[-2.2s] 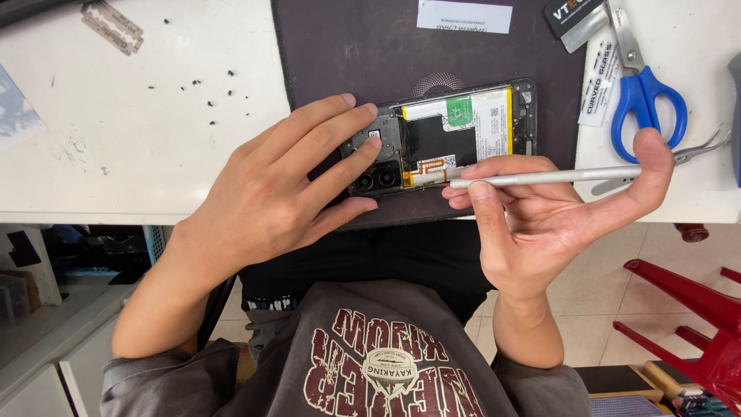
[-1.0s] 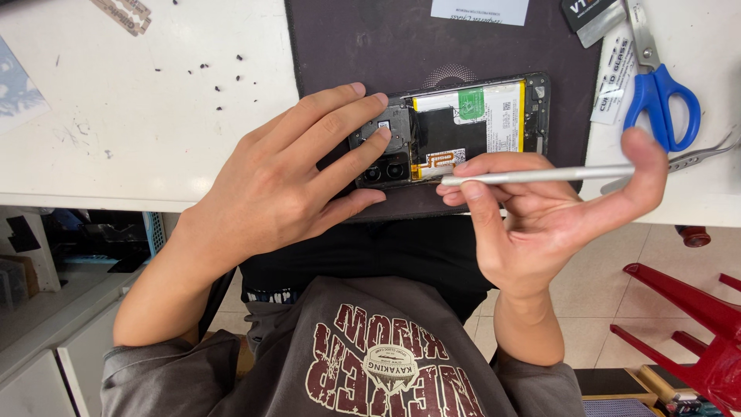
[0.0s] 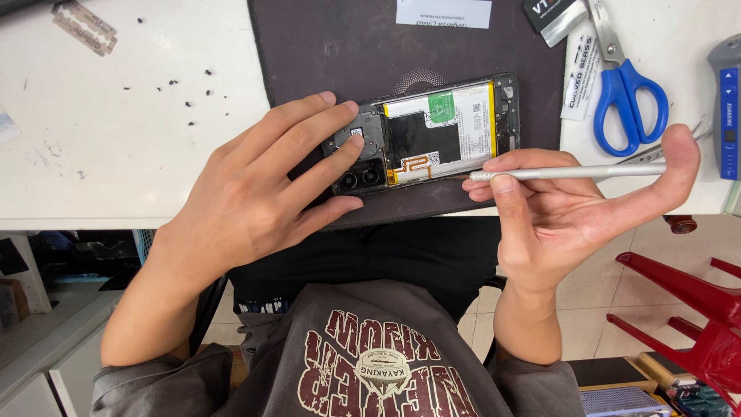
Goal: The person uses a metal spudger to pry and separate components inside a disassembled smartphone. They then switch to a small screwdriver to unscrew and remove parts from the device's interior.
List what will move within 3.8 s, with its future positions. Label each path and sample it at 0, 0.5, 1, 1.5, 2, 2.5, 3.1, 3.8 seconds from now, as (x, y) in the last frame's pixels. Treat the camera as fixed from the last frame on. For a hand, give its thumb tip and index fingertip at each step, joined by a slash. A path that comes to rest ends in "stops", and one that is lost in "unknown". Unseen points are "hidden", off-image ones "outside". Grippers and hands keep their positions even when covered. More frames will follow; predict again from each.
silver metal spudger: (564, 173) (540, 157) (560, 169) (552, 157) (550, 150) (552, 157) (562, 159) (575, 170)
right hand: (506, 162)/(665, 136) (487, 160)/(619, 109) (497, 156)/(654, 119) (496, 158)/(629, 110) (493, 158)/(625, 107) (497, 159)/(634, 111) (509, 161)/(647, 121) (511, 155)/(690, 105)

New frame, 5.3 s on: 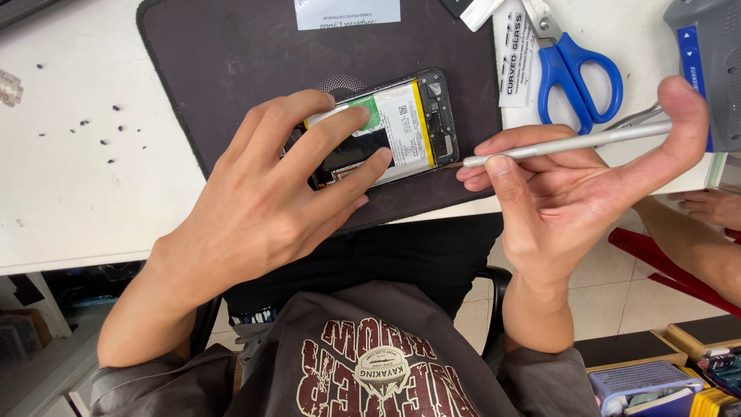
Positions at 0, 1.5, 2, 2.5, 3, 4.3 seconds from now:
opened smartphone with exposed battery: (362, 137) (367, 133) (364, 137) (365, 138) (363, 137) (380, 188)
silver metal spudger: (564, 145) (569, 145) (563, 145) (565, 141) (549, 141) (613, 137)
left hand: (357, 199)/(383, 156) (362, 202)/(386, 156) (363, 204)/(387, 158) (361, 202)/(384, 158) (363, 203)/(384, 159) (442, 240)/(365, 136)
right hand: (502, 144)/(658, 91) (508, 153)/(656, 102) (502, 146)/(659, 91) (497, 142)/(648, 75) (490, 152)/(631, 93) (549, 130)/outside

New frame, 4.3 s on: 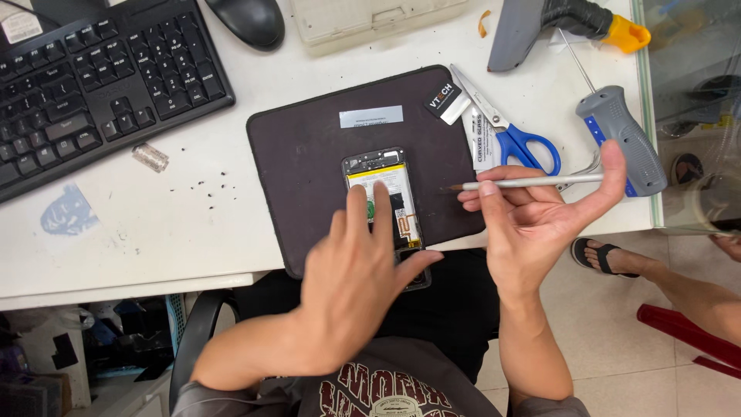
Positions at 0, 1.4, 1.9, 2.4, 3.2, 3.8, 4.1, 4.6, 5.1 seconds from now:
silver metal spudger: (529, 182) (463, 145) (458, 142) (456, 143) (452, 140) (442, 138) (450, 141) stops
left hand: (430, 256)/(375, 185) (366, 267)/(359, 185) stops
right hand: (489, 178)/(607, 142) (423, 144)/(516, 114) (423, 142)/(499, 106) (423, 144)/(499, 112) (418, 143)/(490, 107) (411, 144)/(480, 105) (417, 144)/(495, 106) (419, 144)/(494, 110) (419, 147)/(491, 111)

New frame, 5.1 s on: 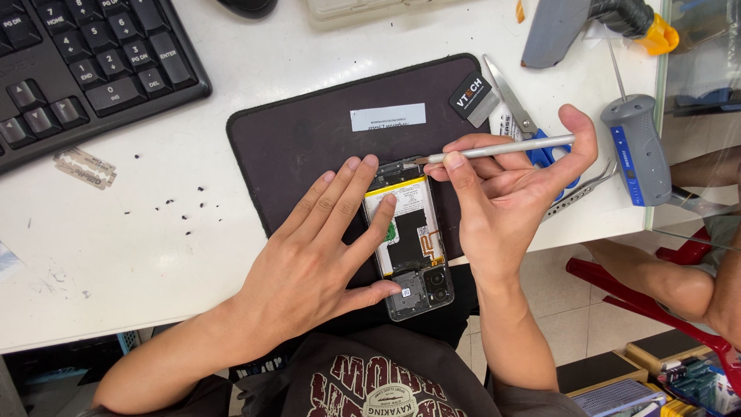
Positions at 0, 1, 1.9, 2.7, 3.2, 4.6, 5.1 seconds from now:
silver metal spudger: (499, 148) (509, 152) (503, 145) (499, 152) (487, 159) (455, 156) (517, 128)
left hand: (398, 293)/(389, 198) (400, 293)/(388, 200) (402, 294)/(393, 200) (400, 298)/(364, 206) (398, 299)/(363, 208) (396, 297)/(358, 215) (474, 356)/(394, 232)
right hand: (456, 151)/(551, 113) (460, 150)/(559, 124) (458, 146)/(553, 114) (453, 152)/(543, 122) (440, 155)/(530, 135) (411, 163)/(493, 123) (465, 145)/(612, 81)

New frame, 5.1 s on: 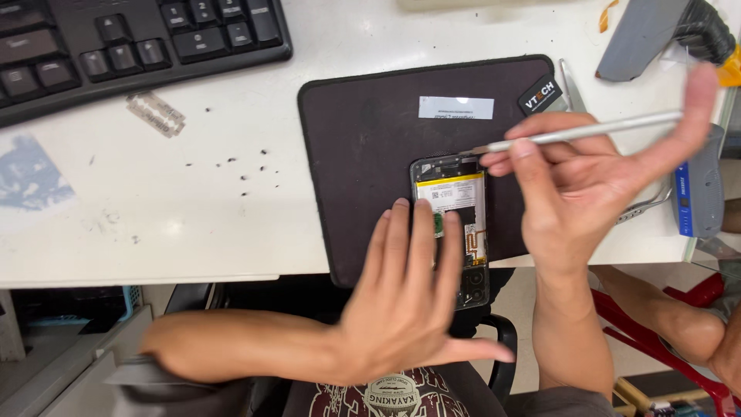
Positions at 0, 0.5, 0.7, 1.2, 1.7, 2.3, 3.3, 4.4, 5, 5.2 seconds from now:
opened smartphone with exposed battery: (452, 232) (419, 224) (425, 227) (425, 223) (427, 224) (428, 225) (410, 226) (404, 223) (402, 229) (404, 230)
silver metal spudger: (580, 132) (595, 184) (593, 183) (586, 174) (579, 157) (555, 164) (540, 167) (525, 168) (492, 174) (504, 175)
left hand: (507, 350)/(445, 217) (378, 296)/(442, 231) (398, 291)/(448, 236) (413, 275)/(441, 232) (416, 277)/(443, 232) (423, 274)/(443, 234) (413, 267)/(436, 236) (419, 266)/(432, 230) (417, 269)/(428, 231) (418, 272)/(430, 231)
right hand: (526, 142)/(685, 97) (552, 180)/(697, 154) (547, 174)/(702, 157) (535, 162)/(676, 151) (521, 154)/(651, 122) (501, 166)/(633, 128) (492, 164)/(622, 128) (472, 164)/(595, 117) (451, 175)/(541, 131) (453, 168)/(552, 126)

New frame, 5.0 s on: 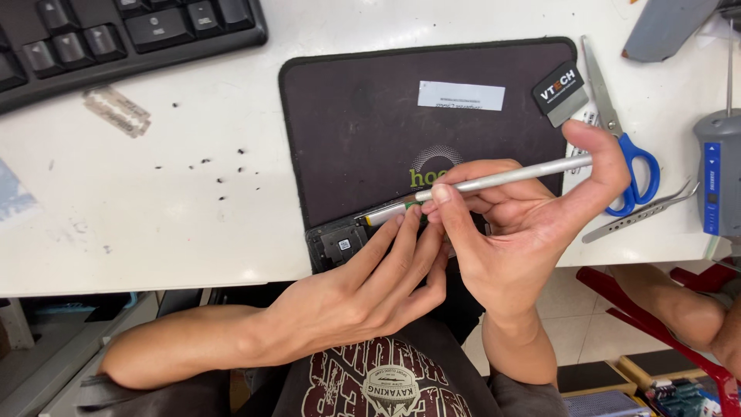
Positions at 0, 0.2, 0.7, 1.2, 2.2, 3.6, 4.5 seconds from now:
silver metal spudger: (501, 178) (515, 181) (507, 181) (505, 182) (533, 177) (520, 162) (530, 151)
left hand: (416, 277)/(428, 237) (417, 281)/(430, 238) (415, 287)/(426, 246) (413, 284)/(423, 244) (410, 281)/(427, 244) (408, 279)/(432, 240) (377, 188)/(373, 189)
right hand: (455, 177)/(561, 132) (457, 170)/(575, 128) (448, 181)/(552, 142) (447, 178)/(554, 143) (476, 175)/(590, 147) (467, 170)/(579, 132) (492, 156)/(614, 95)

